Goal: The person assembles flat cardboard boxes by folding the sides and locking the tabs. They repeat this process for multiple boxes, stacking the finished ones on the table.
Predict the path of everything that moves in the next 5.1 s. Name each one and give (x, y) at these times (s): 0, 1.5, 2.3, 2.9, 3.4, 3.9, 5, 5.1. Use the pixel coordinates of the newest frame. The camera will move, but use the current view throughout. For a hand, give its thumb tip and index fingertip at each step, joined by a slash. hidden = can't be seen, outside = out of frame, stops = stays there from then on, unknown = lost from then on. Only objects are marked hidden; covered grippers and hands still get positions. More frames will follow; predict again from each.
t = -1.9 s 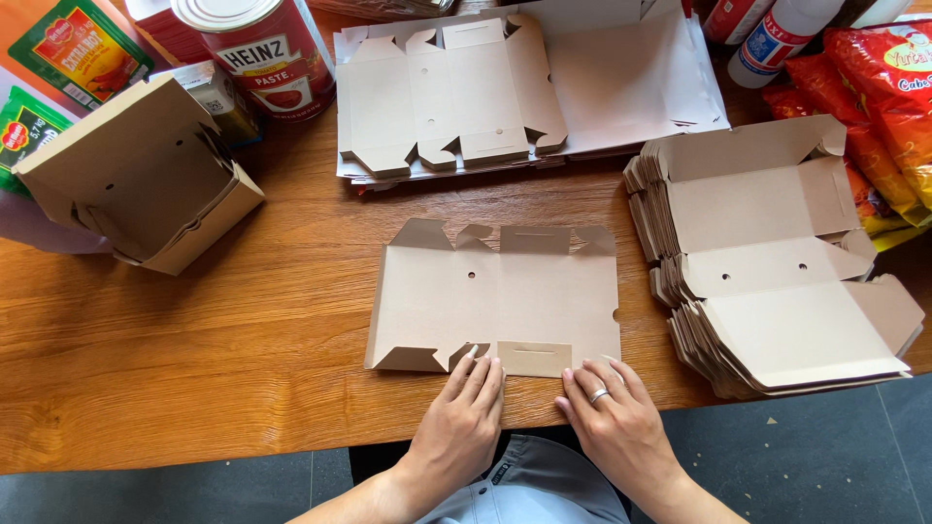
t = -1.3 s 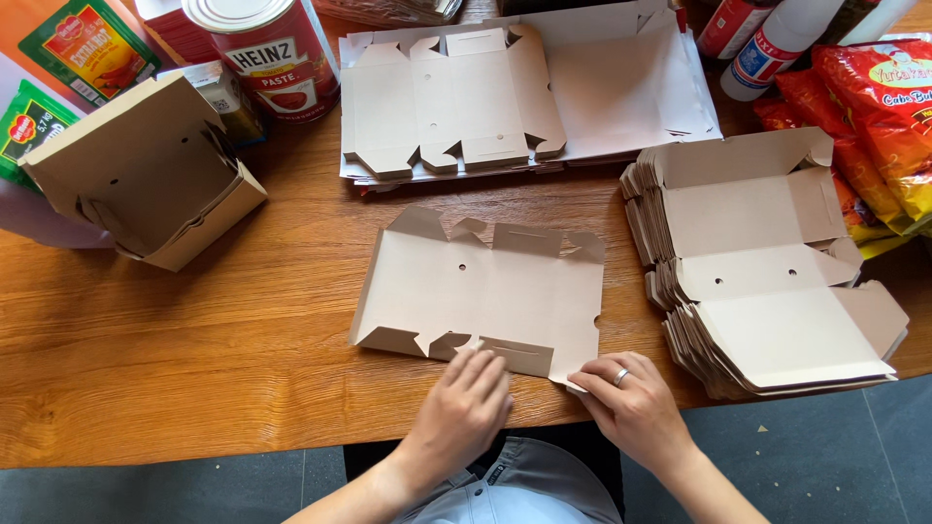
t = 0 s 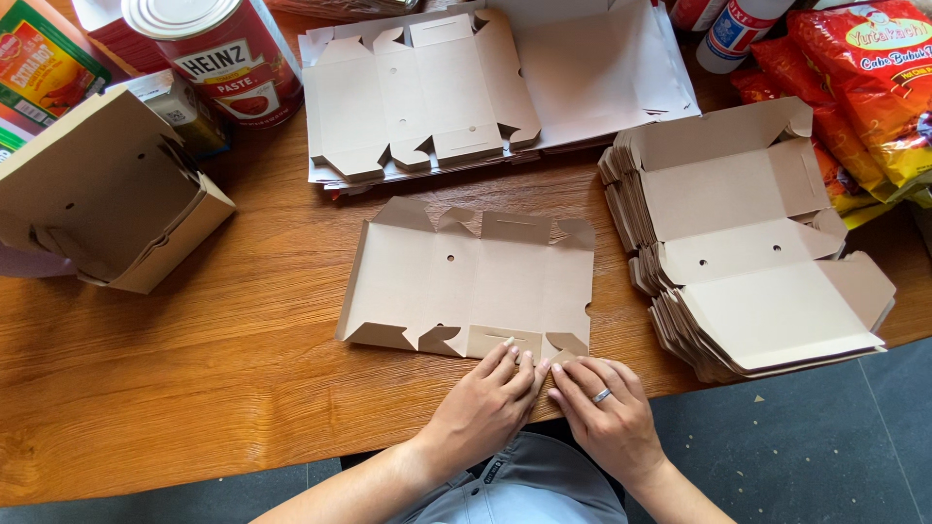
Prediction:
flat brown cardboard box blank: (470, 284) (472, 282) (466, 289) (466, 305) (471, 313) (471, 312) stops
left hand: (532, 400)/(547, 362) (544, 407)/(562, 362) (506, 397)/(510, 360) (463, 432)/(460, 441) (468, 450)/(471, 395) (431, 421)/(414, 400) (459, 429)/(466, 377) (468, 424)/(465, 373)
right hand: (550, 389)/(553, 368) (590, 374)/(597, 350) (541, 404)/(541, 402) (533, 403)/(528, 356) (500, 437)/(497, 403) (520, 394)/(509, 384) (490, 400)/(465, 380) (476, 416)/(466, 379)

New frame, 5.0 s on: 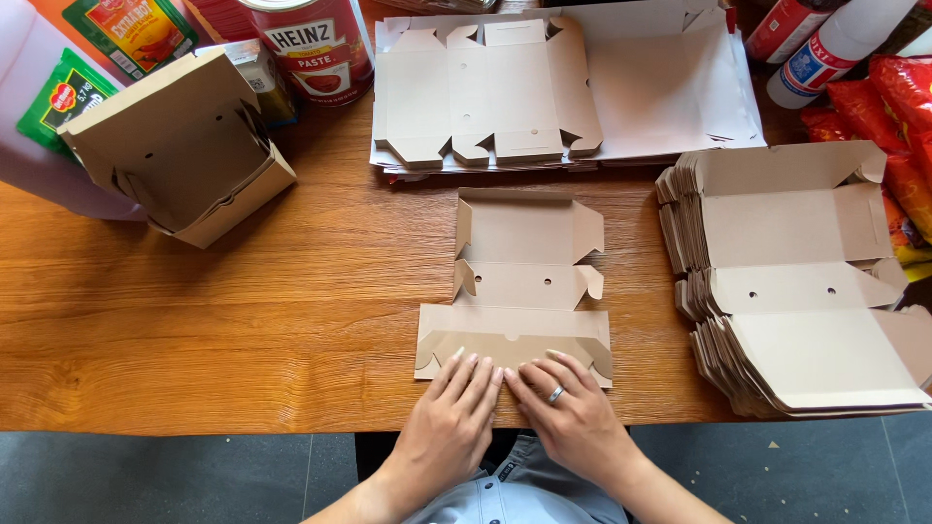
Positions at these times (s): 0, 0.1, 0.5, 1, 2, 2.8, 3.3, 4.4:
flat brown cardboard box blank: (517, 306) (516, 303) (516, 301) (516, 300) (541, 299) stops
left hand: (491, 422)/(504, 373) (501, 419)/(503, 369) (474, 413)/(477, 369) (457, 404)/(463, 366) (446, 363)/(458, 337) (468, 388)/(449, 372) (454, 415)/(469, 389) (454, 443)/(457, 395)
right hand: (527, 399)/(505, 376) (510, 413)/(505, 375) (550, 403)/(549, 364) (566, 392)/(567, 359) (521, 391)/(509, 405) (493, 378)/(488, 385) (485, 414)/(479, 389) (479, 409)/(481, 383)

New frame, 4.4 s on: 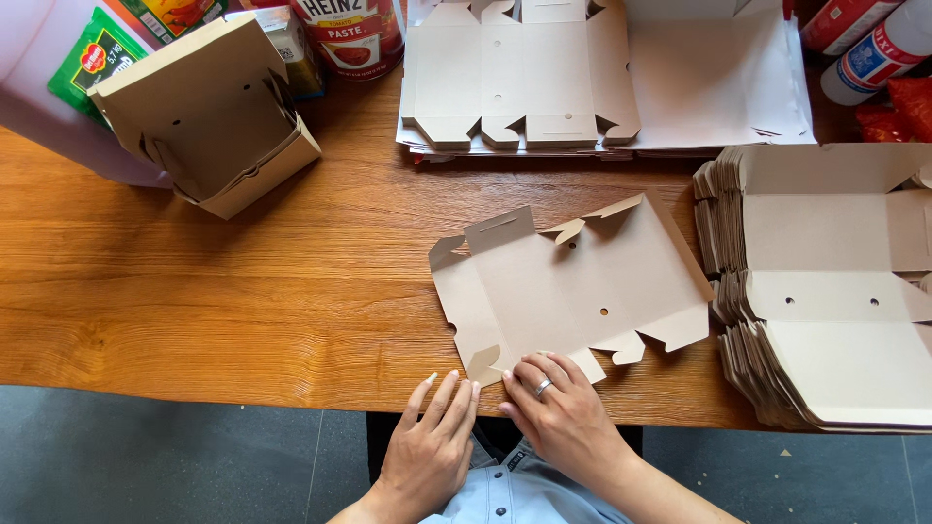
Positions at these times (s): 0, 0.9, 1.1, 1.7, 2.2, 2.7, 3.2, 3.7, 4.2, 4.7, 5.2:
flat brown cardboard box blank: (565, 290) (573, 312) (577, 312) (575, 309) (582, 310) (581, 309) (583, 310) (557, 314) (558, 308) stops
left hand: (472, 432)/(479, 385) (495, 403)/(493, 375) (518, 391)/(497, 386) (518, 368)/(518, 365) (525, 417)/(534, 371) (511, 416)/(517, 370) (563, 409)/(568, 365) (550, 389)/(539, 380) (553, 375)/(551, 385) (543, 361)/(554, 371) (550, 368)/(551, 373)
right hand: (501, 401)/(504, 375) (563, 384)/(554, 381) (558, 379)/(557, 379) (557, 367)/(562, 365) (533, 419)/(539, 371) (560, 407)/(572, 366) (569, 396)/(576, 369) (586, 384)/(589, 378) (589, 375)/(598, 361) (591, 372)/(595, 367) (569, 410)/(569, 374)

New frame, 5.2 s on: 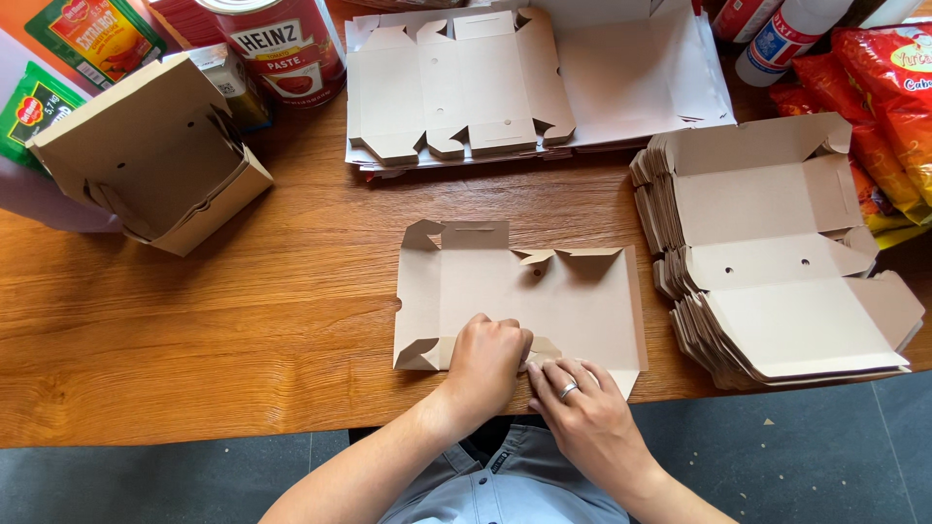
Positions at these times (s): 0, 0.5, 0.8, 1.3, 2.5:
flat brown cardboard box blank: (517, 303) (522, 301) (522, 301) (515, 303) (486, 307)
left hand: (515, 362)/(516, 366) (520, 405)/(533, 365) (527, 400)/(532, 364) (535, 402)/(541, 361) (535, 410)/(547, 377)
right hand: (533, 399)/(529, 364) (534, 400)/(538, 363) (552, 399)/(558, 365) (564, 394)/(564, 366) (566, 399)/(551, 378)

